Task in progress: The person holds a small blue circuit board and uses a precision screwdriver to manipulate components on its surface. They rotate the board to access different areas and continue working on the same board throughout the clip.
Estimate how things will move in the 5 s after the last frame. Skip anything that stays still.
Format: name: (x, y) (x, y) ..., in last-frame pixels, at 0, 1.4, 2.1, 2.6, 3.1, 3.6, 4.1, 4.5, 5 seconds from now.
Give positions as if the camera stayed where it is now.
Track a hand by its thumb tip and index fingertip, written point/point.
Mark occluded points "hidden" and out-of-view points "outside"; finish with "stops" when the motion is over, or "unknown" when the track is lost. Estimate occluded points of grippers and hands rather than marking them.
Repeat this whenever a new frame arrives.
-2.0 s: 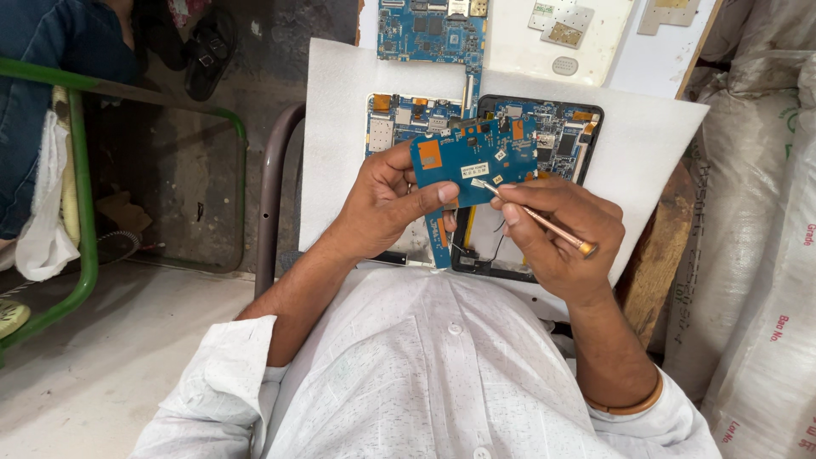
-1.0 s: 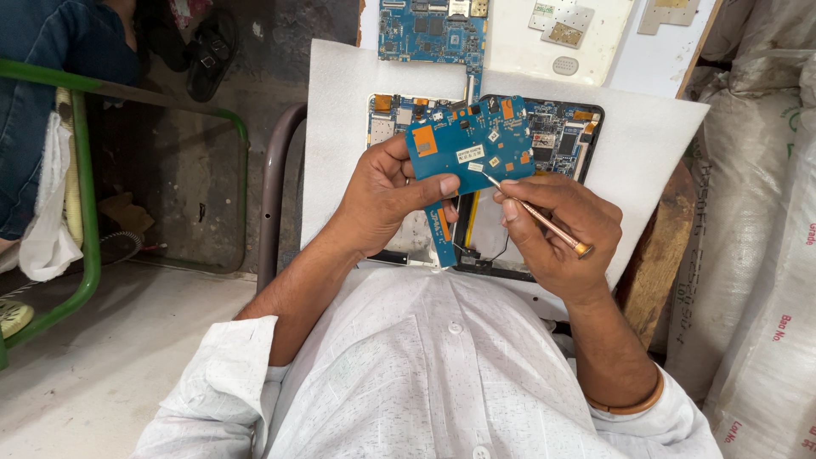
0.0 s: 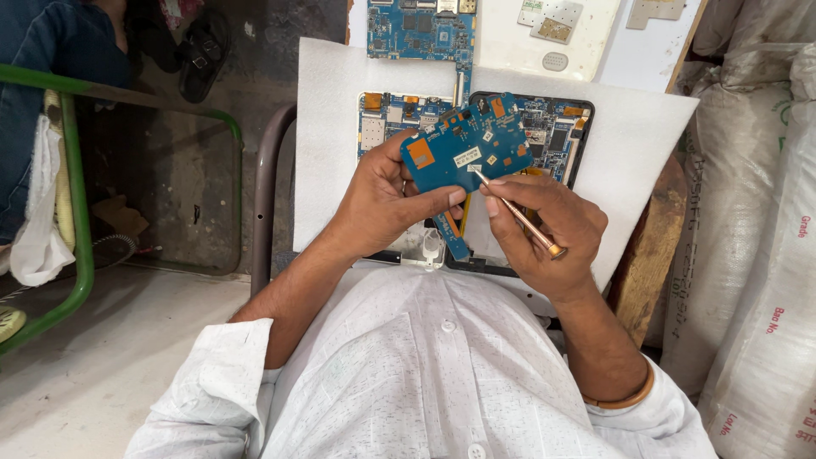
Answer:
copper precision screwdriver: (519, 215) (513, 216) (509, 220) (519, 209) (500, 218) (502, 217) (498, 217) (499, 218) (495, 213)
right hand: (491, 201)/(495, 188) (489, 200)/(493, 188) (483, 198)/(486, 188) (493, 188)/(497, 179) (476, 204)/(484, 191) (477, 199)/(482, 184) (477, 205)/(481, 190) (475, 200)/(481, 190) (472, 193)/(477, 184)

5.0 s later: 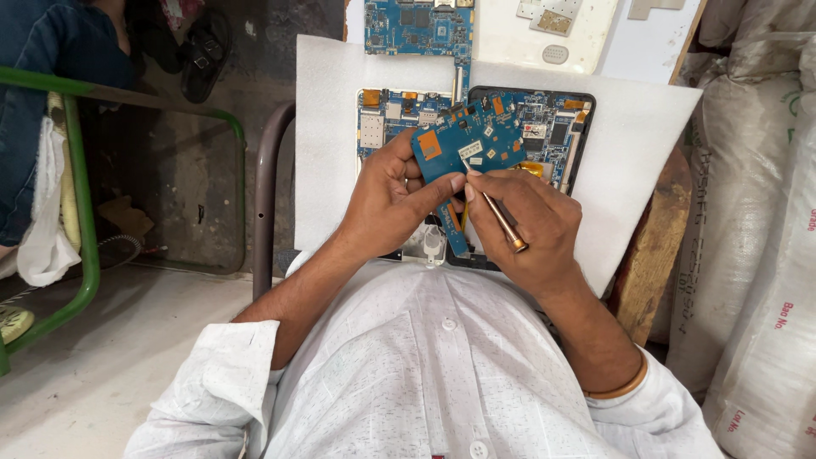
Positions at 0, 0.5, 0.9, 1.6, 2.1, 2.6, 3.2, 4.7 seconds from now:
copper precision screwdriver: (493, 208) (490, 207) (499, 207) (483, 212) (514, 203) (527, 190) (530, 187) (532, 176)
left hand: (457, 180)/(452, 156) (456, 178)/(453, 152) (456, 175)/(454, 151) (456, 172)/(454, 151) (455, 170)/(454, 146) (460, 167)/(458, 149) (464, 167)/(441, 113) (467, 167)/(448, 117)
right hand: (470, 188)/(474, 179) (467, 184)/(470, 173) (477, 193)/(482, 178) (465, 190)/(466, 178) (493, 181)/(502, 166) (503, 173)/(507, 156) (509, 171)/(509, 155) (511, 166)/(508, 151)

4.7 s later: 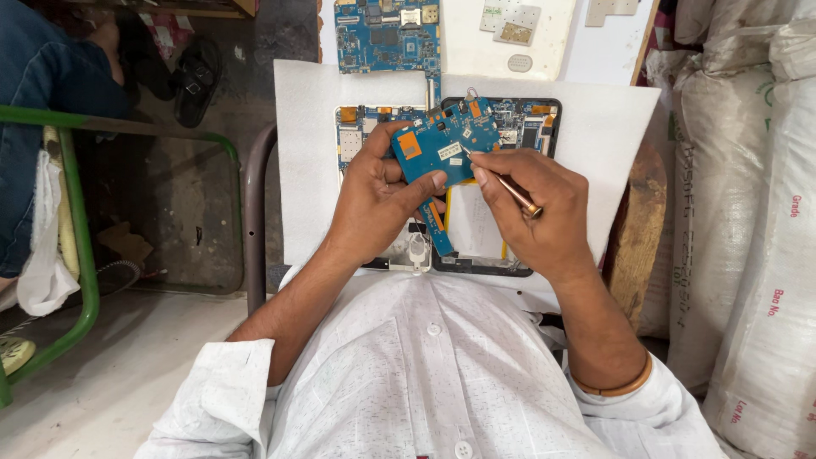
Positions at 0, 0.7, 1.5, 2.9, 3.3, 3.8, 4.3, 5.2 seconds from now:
blue circuit board with white stickers: (447, 145) (447, 146) (449, 148) (445, 163) (445, 166) (444, 168) (447, 176) (450, 183)
copper precision screwdriver: (502, 182) (506, 189) (528, 182) (539, 180) (542, 182) (545, 183) (550, 187) (553, 186)
left hand: (442, 177)/(421, 131) (439, 176)/(422, 130) (441, 177)/(422, 129) (426, 186)/(415, 120) (426, 188)/(416, 121) (424, 190)/(417, 126) (427, 196)/(422, 132) (429, 204)/(427, 142)
right hand: (482, 173)/(478, 159) (481, 181)/(479, 169) (507, 169)/(503, 154) (505, 182)/(510, 156) (511, 185)/(515, 164) (513, 186)/(519, 163) (518, 197)/(527, 177) (517, 189)/(529, 176)

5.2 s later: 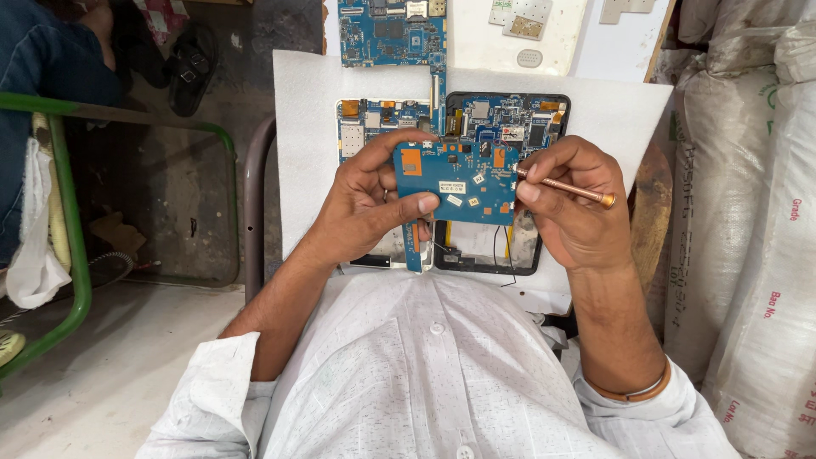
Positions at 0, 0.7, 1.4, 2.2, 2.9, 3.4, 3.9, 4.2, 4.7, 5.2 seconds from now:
left hand: (433, 202)/(432, 138) (434, 207)/(435, 142) (434, 208)/(434, 146) (432, 206)/(433, 144) (431, 208)/(433, 148) (432, 210)/(435, 154) stops

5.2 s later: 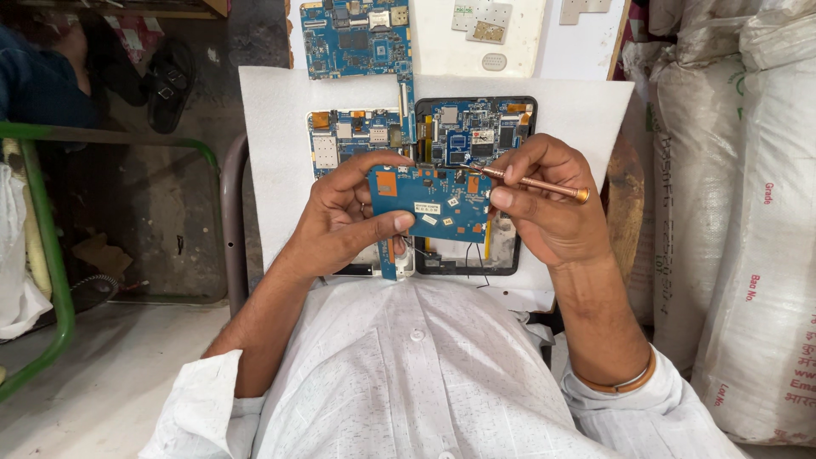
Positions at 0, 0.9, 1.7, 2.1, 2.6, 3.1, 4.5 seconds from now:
left hand: (407, 219)/(408, 164) (408, 221)/(408, 164) (407, 220)/(408, 163) (406, 220)/(407, 165) (403, 212)/(396, 135) (405, 213)/(399, 142) (408, 218)/(405, 156)

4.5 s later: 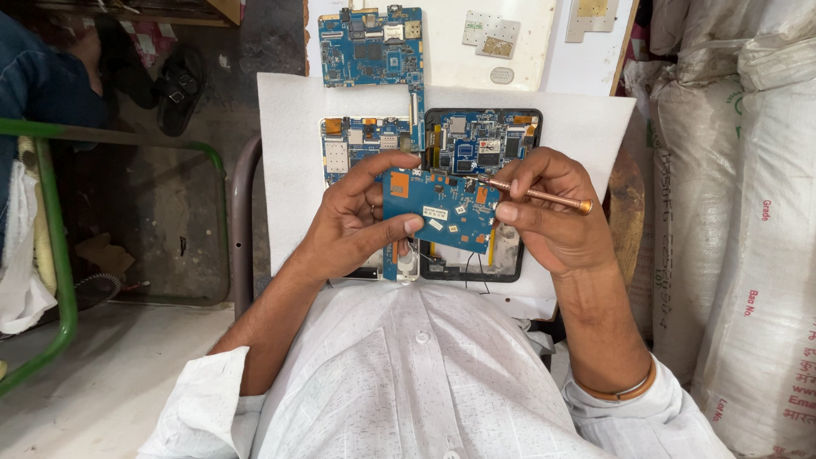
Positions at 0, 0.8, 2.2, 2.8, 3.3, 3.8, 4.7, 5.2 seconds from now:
left hand: (417, 223)/(416, 162) (415, 217)/(409, 154) (415, 217)/(410, 154) (409, 213)/(405, 146) stops
right hand: (504, 210)/(520, 192) (506, 209)/(518, 184) (500, 213)/(519, 185) (493, 224)/(511, 190) stops

